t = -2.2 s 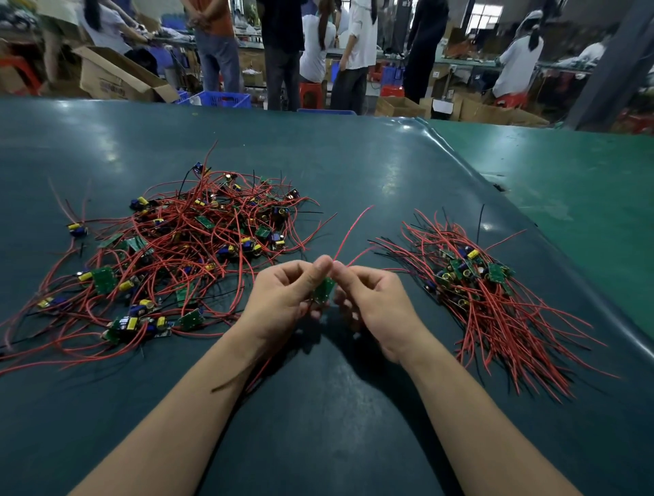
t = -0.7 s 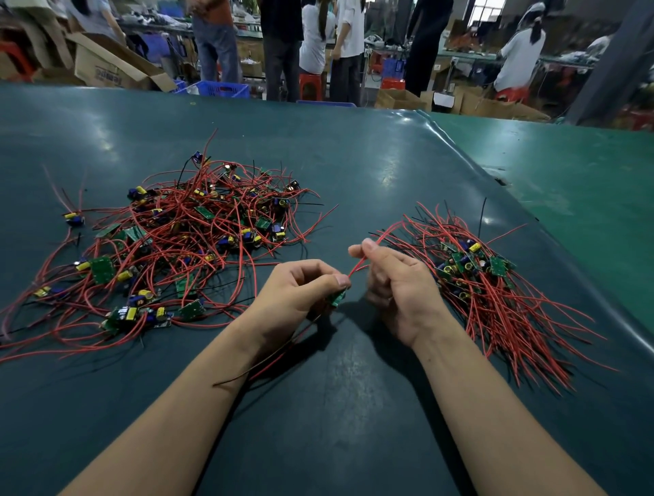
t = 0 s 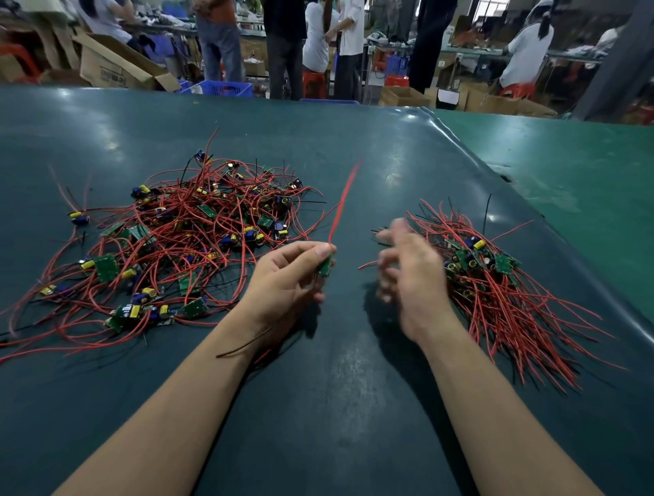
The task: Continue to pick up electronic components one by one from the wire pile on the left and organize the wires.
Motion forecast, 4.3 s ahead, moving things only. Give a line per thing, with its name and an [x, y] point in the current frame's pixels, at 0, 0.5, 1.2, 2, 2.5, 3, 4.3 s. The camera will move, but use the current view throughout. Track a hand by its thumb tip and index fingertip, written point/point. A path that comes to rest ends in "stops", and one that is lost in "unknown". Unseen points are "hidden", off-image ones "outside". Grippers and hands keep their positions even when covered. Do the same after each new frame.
small green circuit board with red and black wires: [326, 266] [327, 272] [468, 228] hidden hidden hidden hidden
left hand: [330, 252]/[337, 255] [329, 254]/[342, 253] [283, 231]/[289, 227] [242, 252]/[234, 246] [270, 225]/[275, 211] [362, 291]/[366, 283] [326, 251]/[312, 249]
right hand: [399, 217]/[377, 238] [332, 260]/[335, 292] [478, 223]/[451, 233] [396, 240]/[380, 252] [354, 250]/[350, 251] [351, 252]/[343, 252] [355, 247]/[354, 249]

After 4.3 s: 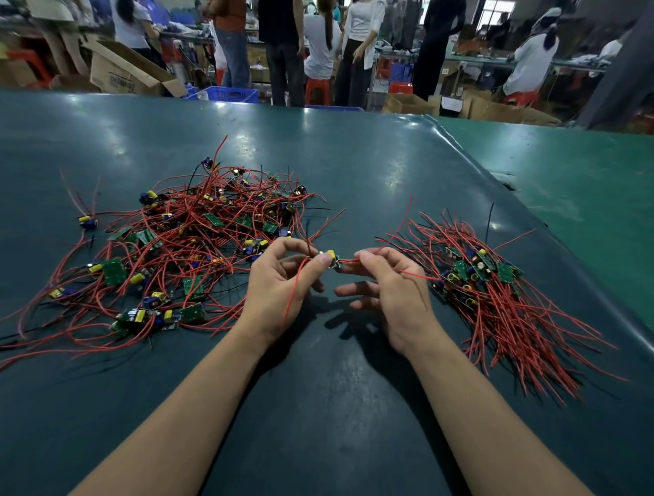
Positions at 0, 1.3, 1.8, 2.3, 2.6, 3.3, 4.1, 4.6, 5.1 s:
small green circuit board with red and black wires: [332, 260] [330, 285] [345, 283] [340, 295] [340, 297] [342, 299] [330, 275] [338, 294] [332, 283]
left hand: [328, 258]/[315, 256] [337, 261]/[333, 275] [348, 275]/[347, 276] [344, 286]/[338, 297] [345, 287]/[339, 299] [348, 290]/[340, 303] [332, 267]/[324, 280] [342, 284]/[327, 296] [338, 282]/[339, 288]
right hand: [358, 254]/[357, 256] [341, 263]/[339, 281] [352, 261]/[357, 265] [354, 260]/[353, 251] [367, 251]/[370, 247] [400, 239]/[399, 233] [412, 224]/[382, 240] [376, 244]/[368, 252] [418, 239]/[413, 234]

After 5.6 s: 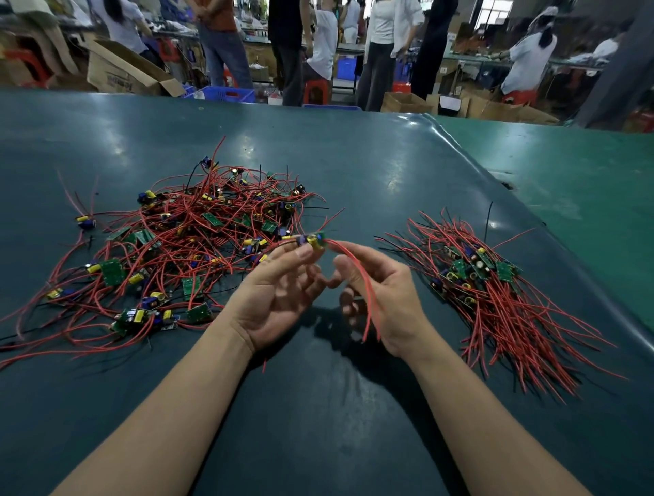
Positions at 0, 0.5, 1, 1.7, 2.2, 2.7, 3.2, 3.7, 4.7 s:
small green circuit board with red and black wires: [313, 241] [350, 262] [347, 274] [331, 245] [344, 263] [376, 248] [473, 256] [452, 259] [452, 259]
small green circuit board with red and black wires: [260, 259] [260, 259] [260, 259] hidden hidden hidden hidden [263, 261] [348, 256]
left hand: [319, 249]/[315, 239] [335, 267]/[332, 257] [354, 287]/[345, 273] [337, 263]/[331, 247] [331, 259]/[346, 251] [270, 227]/[312, 247] [291, 235]/[314, 261] [257, 264]/[245, 255] [326, 251]/[326, 236]
right hand: [336, 261]/[328, 245] [356, 245]/[349, 251] [371, 246]/[360, 249] [456, 237]/[437, 239] [345, 259]/[343, 285] [378, 249]/[374, 268] [459, 249]/[442, 253] [393, 246]/[374, 263] [354, 250]/[346, 251]

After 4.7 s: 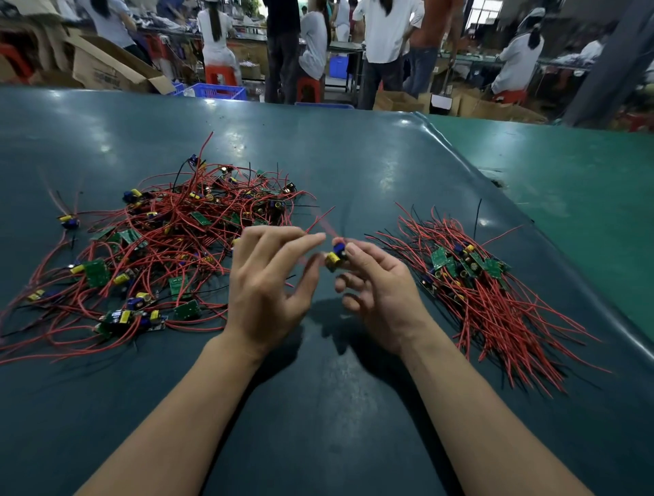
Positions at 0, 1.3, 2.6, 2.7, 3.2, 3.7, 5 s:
small green circuit board with red and black wires: [336, 254] [327, 256] [335, 291] [334, 290] [332, 287] [328, 280] hidden
left hand: [315, 249]/[314, 234] [320, 257]/[320, 257] [342, 279]/[341, 287] [341, 279]/[341, 287] [340, 276]/[340, 286] [331, 268]/[333, 278] [324, 251]/[316, 222]
right hand: [343, 247]/[336, 248] [349, 248]/[340, 256] [392, 245]/[389, 239] [396, 244]/[393, 236] [412, 232]/[397, 234] [346, 251]/[338, 262] [332, 258]/[316, 251]

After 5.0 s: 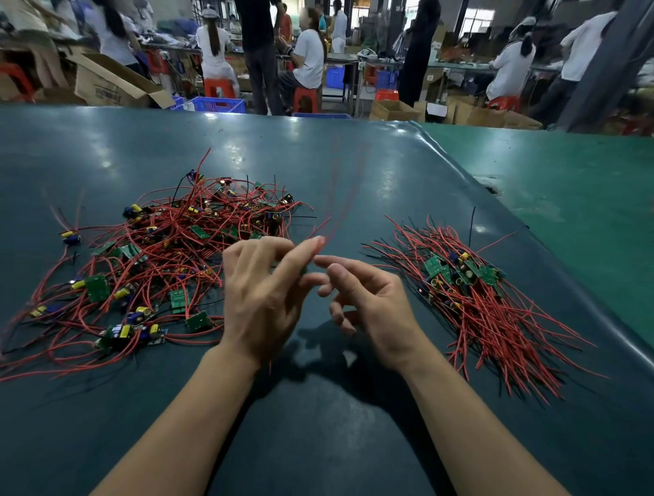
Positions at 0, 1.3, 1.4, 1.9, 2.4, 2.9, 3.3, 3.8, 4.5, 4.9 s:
small green circuit board with red and black wires: hidden [327, 284] [325, 283] [322, 277] [332, 276] [448, 243] [448, 280] stops
small green circuit board with red and black wires: [198, 321] [198, 321] [198, 321] [198, 321] [198, 321] [198, 321] hidden hidden [260, 283] [257, 288]
left hand: [320, 265]/[312, 236] [335, 288]/[322, 278] [335, 287]/[321, 275] [330, 280]/[315, 272] [318, 282]/[326, 256] [273, 261]/[258, 239] [240, 275]/[229, 264] [216, 268]/[203, 246] [244, 286]/[236, 248] [266, 251]/[256, 229]
right hand: [327, 271]/[312, 264] [398, 244]/[396, 258] [405, 242]/[402, 257] [434, 233]/[428, 240] [322, 272]/[326, 298] [441, 240]/[421, 259] [422, 254]/[394, 266] [388, 251]/[368, 273] [365, 256]/[350, 286] [328, 277]/[322, 299]

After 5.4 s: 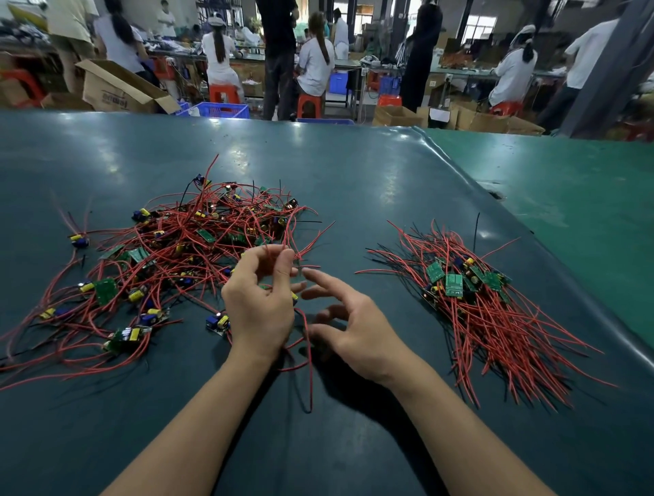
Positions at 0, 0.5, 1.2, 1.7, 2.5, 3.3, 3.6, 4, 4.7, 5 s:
small green circuit board with red and black wires: [290, 297] [332, 284] [332, 279] [343, 274] [333, 279] [336, 291] [334, 291] [331, 289] [325, 280] [316, 267]
left hand: [286, 249]/[283, 250] [319, 269]/[320, 277] [331, 284]/[333, 271] [317, 266]/[314, 270] [335, 290]/[331, 278] [341, 298]/[338, 292] [341, 297]/[337, 291] [337, 297]/[332, 290] [330, 289]/[326, 278] [320, 275]/[319, 268]
right hand: [308, 328]/[299, 270] [341, 276]/[337, 273] [341, 279]/[337, 273] [353, 266]/[351, 266] [343, 275]/[334, 266] [355, 261]/[355, 269] [378, 252]/[372, 271] [399, 257]/[396, 248] [344, 265]/[356, 249] [337, 272]/[327, 279]

